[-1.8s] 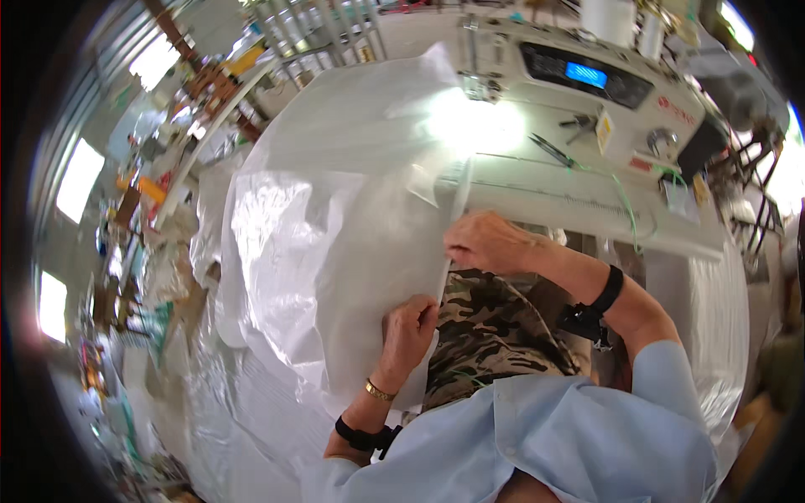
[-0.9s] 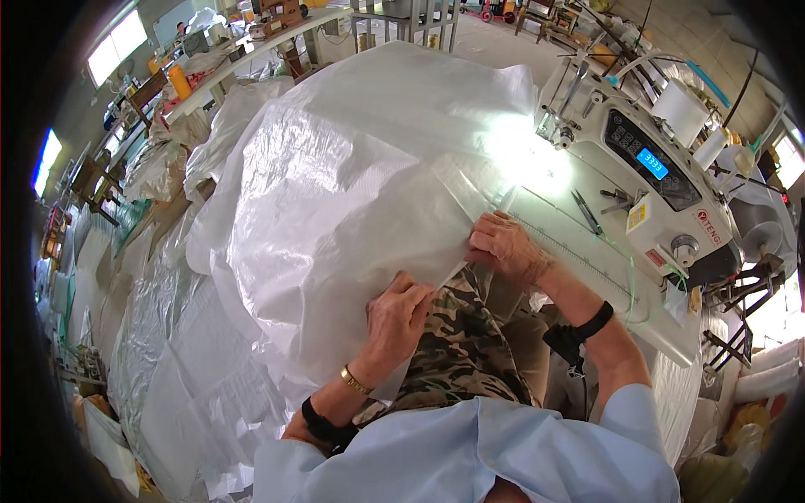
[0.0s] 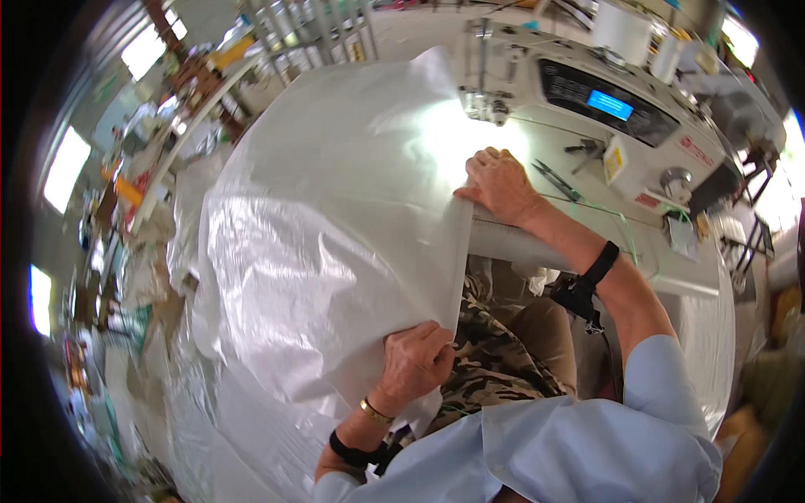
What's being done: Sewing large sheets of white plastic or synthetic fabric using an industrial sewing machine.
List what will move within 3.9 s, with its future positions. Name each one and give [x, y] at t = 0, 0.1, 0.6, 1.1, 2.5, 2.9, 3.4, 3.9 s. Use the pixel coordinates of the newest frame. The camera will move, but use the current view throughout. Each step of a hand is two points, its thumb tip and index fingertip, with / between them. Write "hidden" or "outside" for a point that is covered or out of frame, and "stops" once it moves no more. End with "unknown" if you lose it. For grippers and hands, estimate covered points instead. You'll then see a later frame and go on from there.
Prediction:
large white plastic sheet: [340, 226] [348, 214] [339, 196] [331, 183] [361, 249] [384, 243] [344, 232] [350, 251]
left hand: [440, 344]/[447, 341] [446, 341]/[452, 340] [447, 268]/[440, 271] [461, 184]/[453, 188] [365, 205]/[371, 191] [386, 242]/[383, 209] [391, 315]/[418, 278] [403, 328]/[421, 281]
right hand: [456, 192]/[473, 174] [461, 197]/[480, 180] [462, 198]/[472, 173] [470, 184]/[471, 166] [418, 346]/[437, 359] [515, 340]/[525, 347] [423, 312]/[422, 309] [441, 341]/[438, 348]

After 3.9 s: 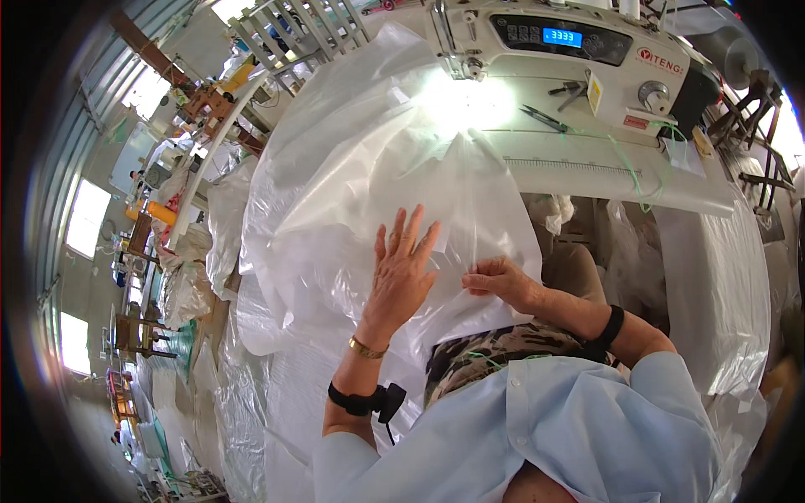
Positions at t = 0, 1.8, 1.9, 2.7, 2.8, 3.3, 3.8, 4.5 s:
large white plastic sheet: [371, 207] [406, 165] [402, 167] [386, 195] [384, 195] [391, 183] [388, 184] [391, 177]
left hand: [428, 273]/[435, 223] [437, 253]/[439, 259] [438, 253]/[440, 259] [453, 251]/[453, 260] [453, 250]/[454, 260] [450, 245]/[451, 259] stops
right hand: [463, 280]/[462, 289] [440, 307]/[449, 302] [441, 308]/[451, 303] [446, 317]/[459, 312] [446, 317]/[458, 312] [459, 311]/[466, 303] [727, 227]/[721, 231] unknown

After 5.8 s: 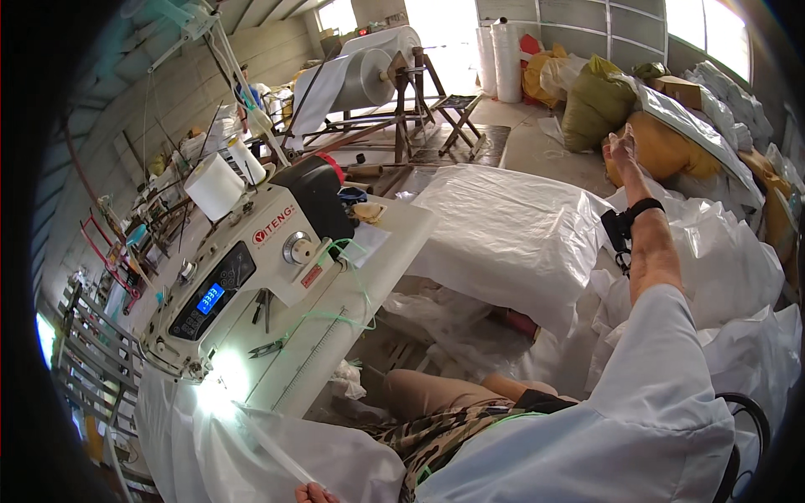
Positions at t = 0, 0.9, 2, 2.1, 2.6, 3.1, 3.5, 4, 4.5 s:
large white plastic sheet: [233, 459] [235, 473] [235, 458] [235, 461] [233, 461] [251, 485] [256, 499] outside outside
right hand: [610, 133]/[626, 124] [594, 139]/[609, 129] [586, 149]/[603, 137] [584, 153]/[601, 142] [593, 131]/[607, 124] [390, 328]/[379, 318] [351, 445]/[358, 437] outside/[362, 500] outside

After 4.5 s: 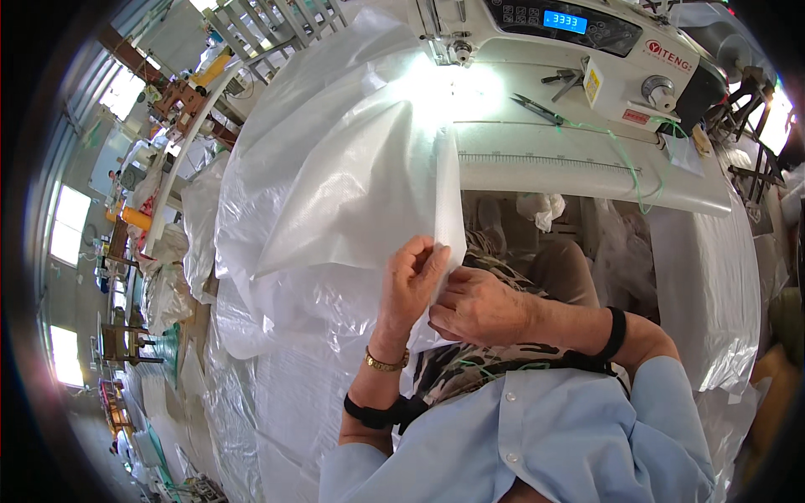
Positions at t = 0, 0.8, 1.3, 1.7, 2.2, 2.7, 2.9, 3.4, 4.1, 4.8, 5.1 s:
large white plastic sheet: [333, 201] [339, 176] [350, 148] [346, 131] [366, 121] [344, 160] [328, 180] [334, 187] [336, 161] stops
left hand: [442, 249]/[442, 256] [419, 263]/[415, 265] [418, 272]/[417, 261] [387, 278]/[391, 267] [430, 261]/[400, 235] [423, 265]/[419, 239] [425, 264]/[418, 239] [438, 258]/[441, 243] [443, 189]/[442, 184] [442, 149]/[440, 146] [443, 148]/[443, 145]
right hand: [436, 327]/[439, 313] [418, 279]/[418, 271] [427, 259]/[431, 253] [416, 259]/[416, 255] [414, 259]/[407, 258] [434, 229]/[437, 208] [433, 230]/[434, 205] [436, 168]/[443, 138] [445, 144]/[450, 116] [461, 125]/[455, 119] [459, 124]/[454, 120]

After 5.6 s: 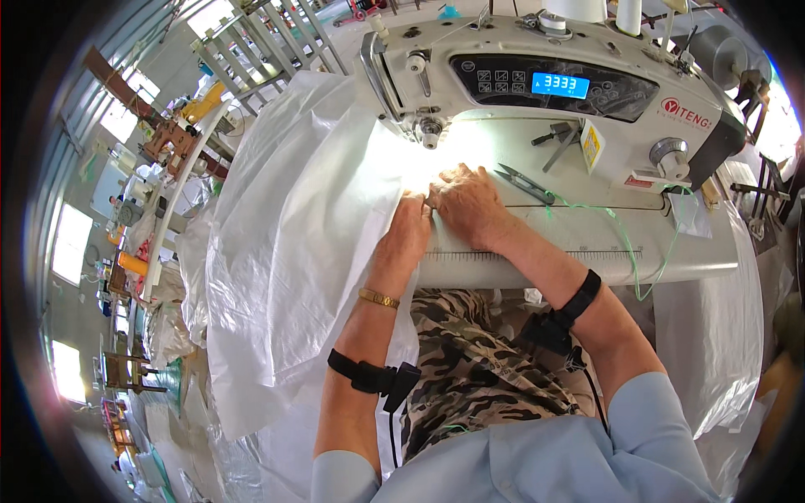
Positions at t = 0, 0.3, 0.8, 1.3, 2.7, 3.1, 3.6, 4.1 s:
large white plastic sheet: [304, 245] [302, 245] [298, 238] [321, 252] [331, 222] [330, 221] [317, 289] [319, 321]
left hand: [422, 207]/[421, 205] [426, 198]/[426, 193] [423, 204]/[424, 194] [244, 251]/[252, 232] [271, 217]/[265, 225] [267, 220]/[262, 230] [290, 345]/[288, 348] [247, 352]/[243, 357]
right hand: [440, 201]/[436, 189] [437, 203]/[438, 191] [440, 206]/[437, 194] [449, 205]/[434, 185] [452, 207]/[443, 188] [448, 202]/[437, 194] [465, 176]/[464, 172] [428, 255]/[414, 220]

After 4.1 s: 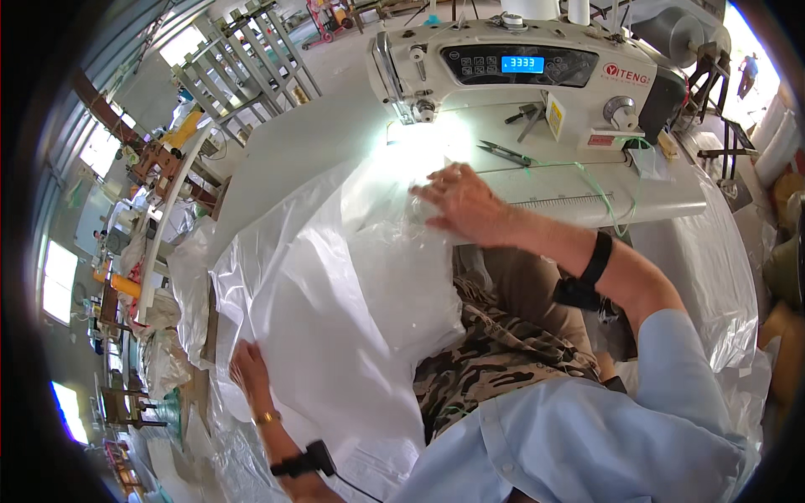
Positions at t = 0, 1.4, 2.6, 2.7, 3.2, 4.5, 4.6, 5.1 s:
large white plastic sheet: [333, 296] [335, 311] [323, 323] [324, 322] [327, 331] [329, 344] [328, 347] [321, 373]
left hand: [256, 343]/[252, 350] [400, 383]/[399, 377] [294, 424]/[262, 419] [308, 428]/[280, 419] [430, 413]/[428, 402] [329, 400]/[338, 372] [323, 404]/[321, 392] [276, 441]/[273, 440]
right hand: [434, 219]/[420, 189] [398, 335]/[398, 327] [420, 347]/[395, 334] [422, 336]/[397, 323] [361, 272]/[349, 266] [415, 331]/[400, 334] [426, 334]/[417, 331] [464, 353]/[453, 346]

